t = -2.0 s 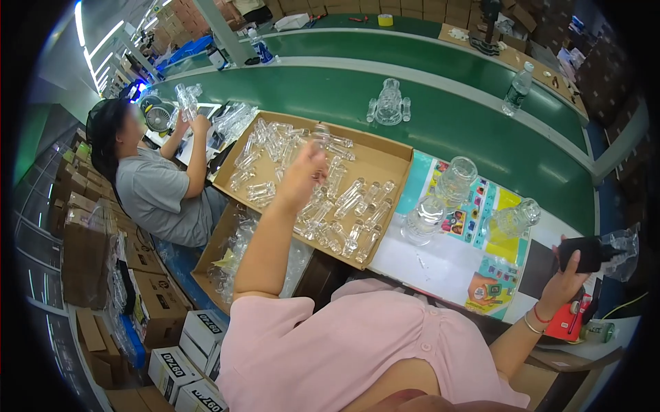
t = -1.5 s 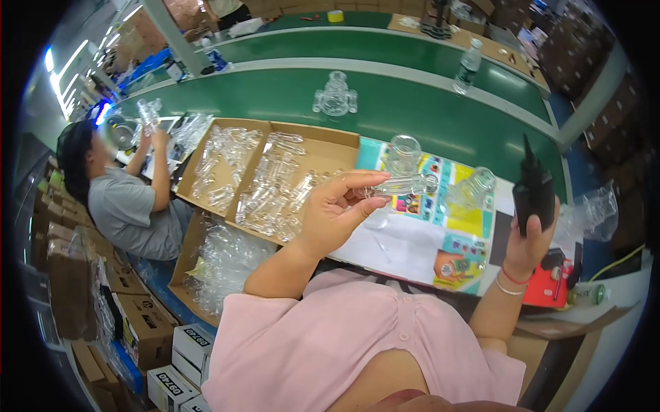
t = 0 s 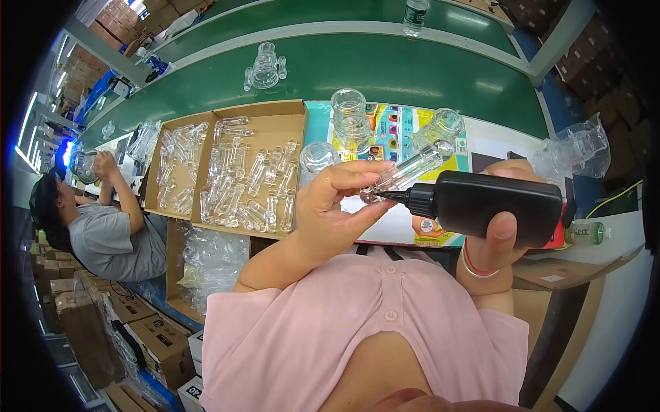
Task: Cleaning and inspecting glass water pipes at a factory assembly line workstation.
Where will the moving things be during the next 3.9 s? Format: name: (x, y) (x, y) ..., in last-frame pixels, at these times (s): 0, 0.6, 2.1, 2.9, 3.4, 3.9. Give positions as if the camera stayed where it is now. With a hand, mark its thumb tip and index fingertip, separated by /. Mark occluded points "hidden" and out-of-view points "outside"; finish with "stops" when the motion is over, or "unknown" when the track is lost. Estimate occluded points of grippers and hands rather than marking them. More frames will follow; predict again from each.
black glue bottle: (487, 206) (493, 210) (468, 277) (501, 231) (537, 158) (536, 160)
small clear glass tube: (408, 172) (416, 174) (401, 197) (408, 193) (411, 184) (417, 184)
left hand: (391, 207)/(372, 179) (391, 206)/(378, 180) (389, 222)/(381, 179) (389, 208)/(377, 175) (409, 194)/(410, 168) (364, 209)/(367, 197)
right hand: (500, 226)/(502, 167) (509, 222)/(506, 174) (443, 296)/(491, 273) (513, 259)/(519, 198) (556, 158)/(544, 157) (552, 161)/(537, 146)

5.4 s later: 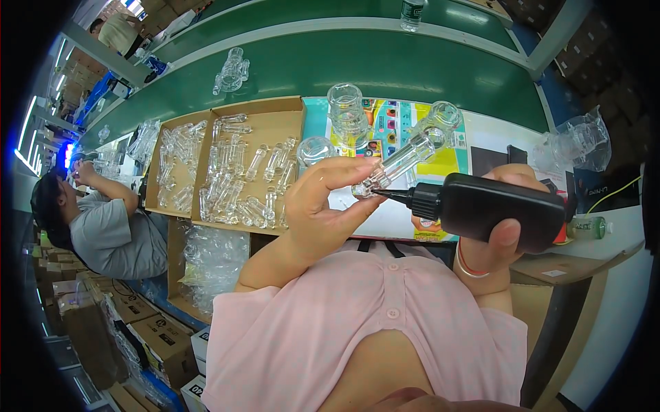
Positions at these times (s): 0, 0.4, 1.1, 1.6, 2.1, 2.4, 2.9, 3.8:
black glue bottle: (491, 210) (482, 227) (495, 211) (488, 219) (469, 257) (473, 264) (463, 273) (532, 124)
small clear glass tube: (400, 165) (401, 166) (401, 173) (401, 175) (384, 179) (380, 195) (375, 196) (382, 207)
left hand: (379, 197)/(367, 169) (380, 196)/(369, 170) (373, 200)/(375, 175) (376, 201)/(379, 175) (374, 197)/(382, 171) (378, 213)/(378, 170) (379, 221)/(368, 178) (373, 203)/(373, 164)
right hand: (511, 232)/(511, 171) (477, 260)/(503, 192) (512, 227)/(506, 171) (494, 239)/(502, 180) (442, 274)/(488, 236) (449, 294)/(495, 251) (443, 308)/(485, 270) (543, 144)/(537, 131)

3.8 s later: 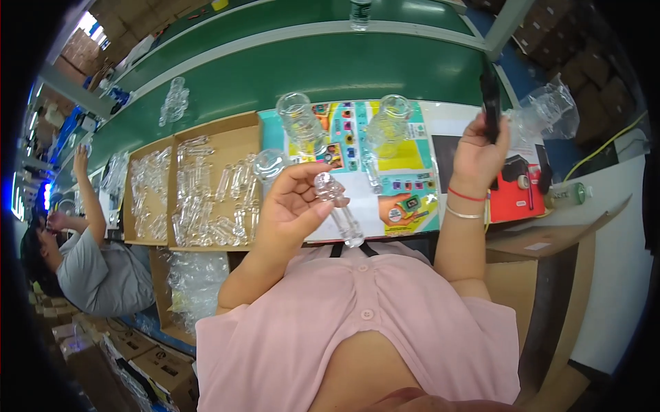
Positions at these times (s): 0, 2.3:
black glue bottle: (491, 103) (433, 131)
small clear glass tube: (339, 209) (360, 200)
large clear glass pipe body: (272, 169) (303, 178)
left hand: (329, 207)/(324, 168) (312, 234)/(292, 168)
right hand: (504, 121)/(496, 109) (368, 206)/(364, 170)

